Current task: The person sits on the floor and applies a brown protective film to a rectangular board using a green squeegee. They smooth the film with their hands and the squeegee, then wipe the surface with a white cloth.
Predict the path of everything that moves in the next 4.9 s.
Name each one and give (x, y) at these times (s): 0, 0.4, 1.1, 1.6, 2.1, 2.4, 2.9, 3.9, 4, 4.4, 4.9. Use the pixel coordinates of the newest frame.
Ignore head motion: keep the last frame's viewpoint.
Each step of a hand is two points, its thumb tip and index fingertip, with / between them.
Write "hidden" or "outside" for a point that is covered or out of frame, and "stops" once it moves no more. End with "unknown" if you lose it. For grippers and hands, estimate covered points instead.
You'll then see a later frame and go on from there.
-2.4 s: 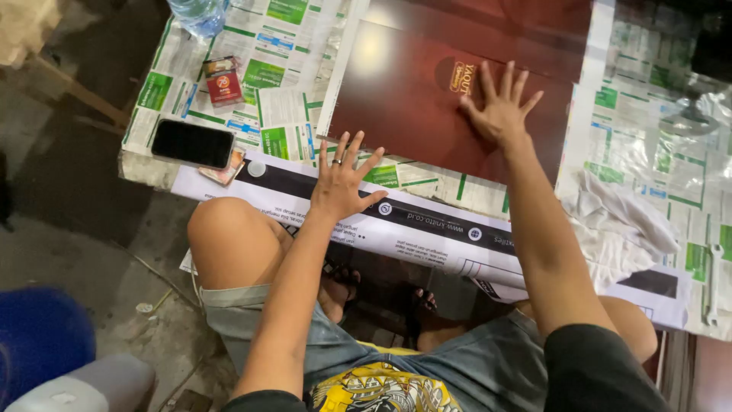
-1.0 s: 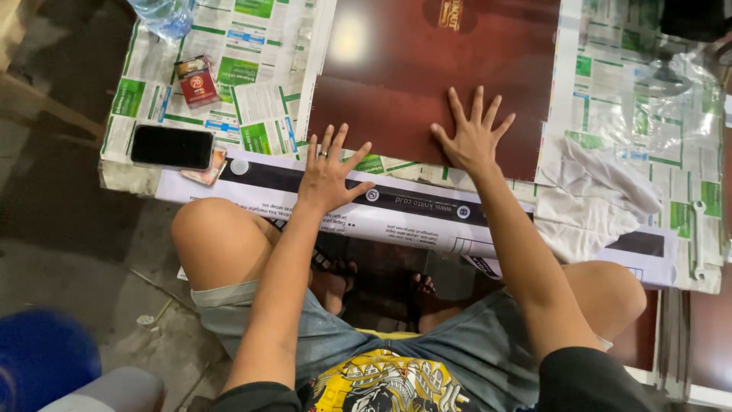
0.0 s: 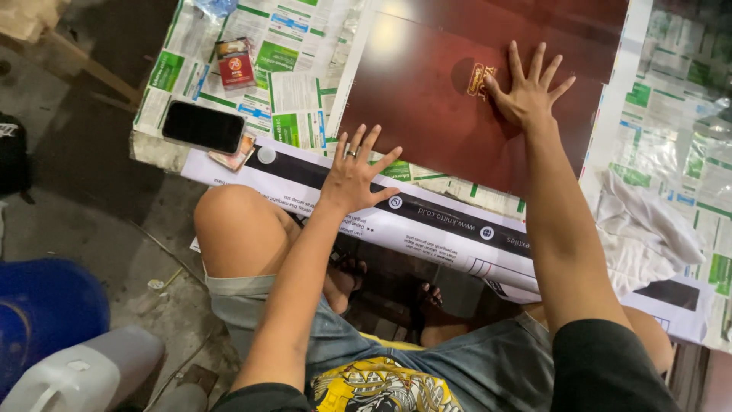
maroon printed sheet with gold logo: (471, 97) (478, 92) (498, 77) (522, 42) (522, 42) (522, 42) hidden hidden hidden hidden hidden
maroon printed sheet with gold logo: hidden hidden (452, 162) (464, 139) (468, 119) (473, 102) (481, 100) (499, 55) (502, 46) (512, 20) (512, 20)
maroon printed sheet with gold logo: hidden hidden hidden hidden hidden hidden hidden (455, 131) (455, 131) (461, 114) (469, 86)
left hand: (399, 191)/(400, 149) (397, 189)/(398, 145) (399, 194)/(400, 149) (400, 194)/(400, 151) (399, 194)/(400, 152) (397, 193)/(399, 150) (396, 195)/(398, 151) (395, 181)/(385, 131) stops
right hand: (484, 80)/(515, 42) (453, 186)/(474, 128) (468, 169)/(475, 140) (466, 139)/(494, 101) (466, 110)/(498, 71) (473, 87)/(506, 49) (459, 185)/(471, 143) (466, 144)/(491, 109) (469, 138)/(495, 102) (475, 112)/(501, 76) (485, 80)/(513, 44)

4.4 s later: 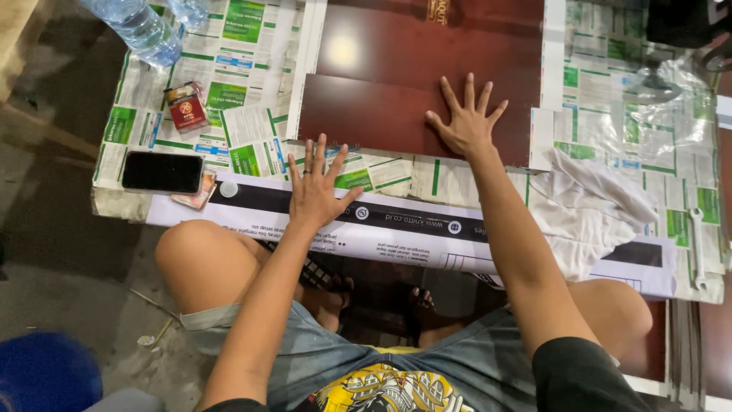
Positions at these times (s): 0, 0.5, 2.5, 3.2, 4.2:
maroon printed sheet with gold logo: (414, 119) (417, 92) hidden hidden hidden
maroon printed sheet with gold logo: hidden hidden (416, 72) (414, 90) (431, 29)
left hand: (362, 190)/(345, 145) (362, 190)/(343, 144) (368, 165)/(384, 169) (381, 169)/(401, 185) (382, 196)/(372, 152)
right hand: (426, 115)/(444, 78) (431, 84)/(450, 48) unknown

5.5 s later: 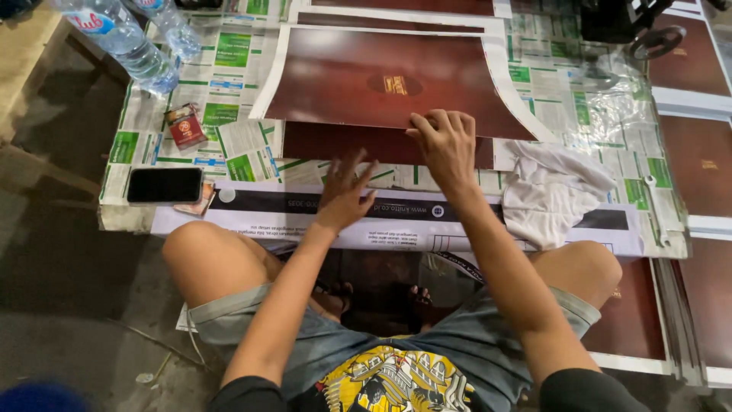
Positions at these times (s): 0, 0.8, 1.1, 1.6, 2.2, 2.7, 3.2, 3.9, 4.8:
maroon printed sheet with gold logo: (391, 82) (394, 5) (394, 5) (394, 5) (394, 5) hidden hidden hidden hidden
maroon printed sheet with gold logo: (383, 144) (389, 135) (393, 125) (392, 105) (394, 91) (397, 70) (397, 57) (417, 7) (417, 7)
maroon printed sheet with gold logo: hidden hidden hidden hidden hidden (384, 148) (384, 148) (393, 111) (419, 92)
left hand: (376, 191)/(376, 169) (370, 186)/(364, 154) (370, 186)/(364, 154) (368, 186)/(364, 153) (366, 185)/(364, 157) (370, 192)/(363, 156) (363, 195)/(358, 159) (365, 195)/(359, 159) (354, 191)/(358, 174)
right hand: (407, 135)/(413, 118) (394, 134)/(403, 100) (393, 121)/(403, 86) (391, 98)/(402, 65) (403, 167)/(400, 134) (418, 146)/(407, 127) (396, 153)/(406, 117) (396, 107)/(406, 75) (405, 135)/(406, 127)

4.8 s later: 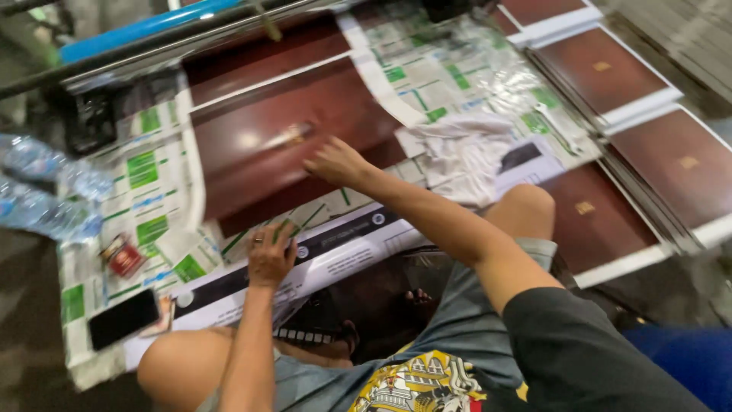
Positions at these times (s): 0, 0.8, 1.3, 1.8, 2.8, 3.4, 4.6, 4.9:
maroon printed sheet with gold logo: (292, 135) (260, 121) (234, 93) (234, 93) hidden hidden hidden hidden
maroon printed sheet with gold logo: (292, 200) (292, 200) (275, 169) (268, 150) (253, 122) (236, 99) (243, 52) (243, 52)
maroon printed sheet with gold logo: hidden hidden hidden hidden (293, 187) (293, 187) (287, 152) (293, 144)
left hand: (296, 239)/(292, 222) (303, 235)/(285, 212) (301, 235)/(282, 213) (299, 235)/(282, 211) (304, 234)/(279, 206) (306, 232)/(280, 207) (303, 241)/(282, 214) (310, 239)/(292, 209)
right hand: (316, 170)/(314, 163) (324, 187)/(321, 154) (311, 160)/(309, 129) (302, 148)/(303, 114) (320, 183)/(310, 165) (315, 178)/(313, 144) (314, 193)/(310, 151) (333, 188)/(315, 170)

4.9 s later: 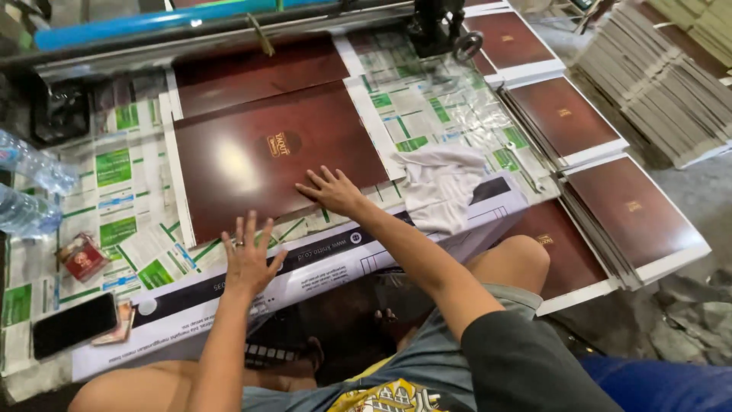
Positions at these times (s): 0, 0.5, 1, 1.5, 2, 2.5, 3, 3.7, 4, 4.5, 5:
maroon printed sheet with gold logo: (280, 154) (266, 127) (263, 117) (251, 64) (251, 64) (251, 64) hidden hidden hidden hidden hidden
maroon printed sheet with gold logo: hidden hidden hidden (269, 148) (272, 148) (282, 127) (266, 104) (241, 65) stops
maroon printed sheet with gold logo: hidden hidden hidden hidden hidden (288, 199) (288, 199) (283, 171) (280, 162) (277, 155) (278, 156)
left hand: (285, 251)/(270, 219) (253, 248)/(244, 219) (272, 232)/(269, 207) (270, 232)/(268, 207) (261, 229)/(256, 207) (272, 230)/(265, 206) (274, 238)/(263, 212) (275, 238)/(262, 213) (277, 238)/(265, 212) (270, 230)/(259, 208) (273, 229)/(271, 204)
right hand: (313, 201)/(297, 181) (310, 187)/(300, 167) (295, 189)/(297, 156) (285, 156)/(289, 123) (303, 219)/(296, 183) (299, 173)/(294, 159) (298, 197)/(299, 162) (286, 163)/(289, 131) (286, 148)/(289, 116) (314, 215)/(302, 177) (314, 211)/(304, 182)

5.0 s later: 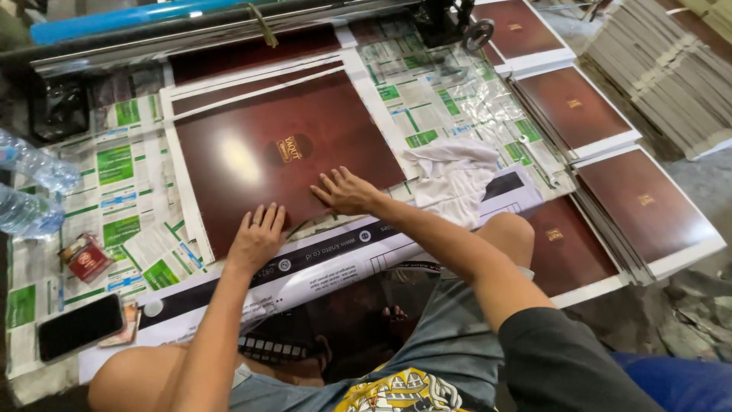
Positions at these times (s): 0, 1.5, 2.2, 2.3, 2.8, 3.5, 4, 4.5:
maroon printed sheet with gold logo: (288, 158) (213, 83) (213, 83) (213, 83) (213, 83) hidden hidden hidden
maroon printed sheet with gold logo: hidden (278, 176) (276, 152) (270, 156) (267, 148) (252, 139) (260, 108) (236, 65)
maroon printed sheet with gold logo: hidden hidden hidden hidden hidden (289, 199) (289, 199) (280, 159)
left hand: (283, 231)/(281, 206) (299, 233)/(281, 206) (308, 227)/(290, 200) (308, 227)/(291, 201) (309, 237)/(305, 213) (297, 239)/(280, 211) stops
right hand: (324, 213)/(313, 183) (301, 169)/(299, 138) (302, 168)/(299, 133) (315, 193)/(307, 154) (334, 177)/(320, 160) (328, 182)/(318, 171) (302, 182)/(302, 150) (288, 149)/(289, 118)

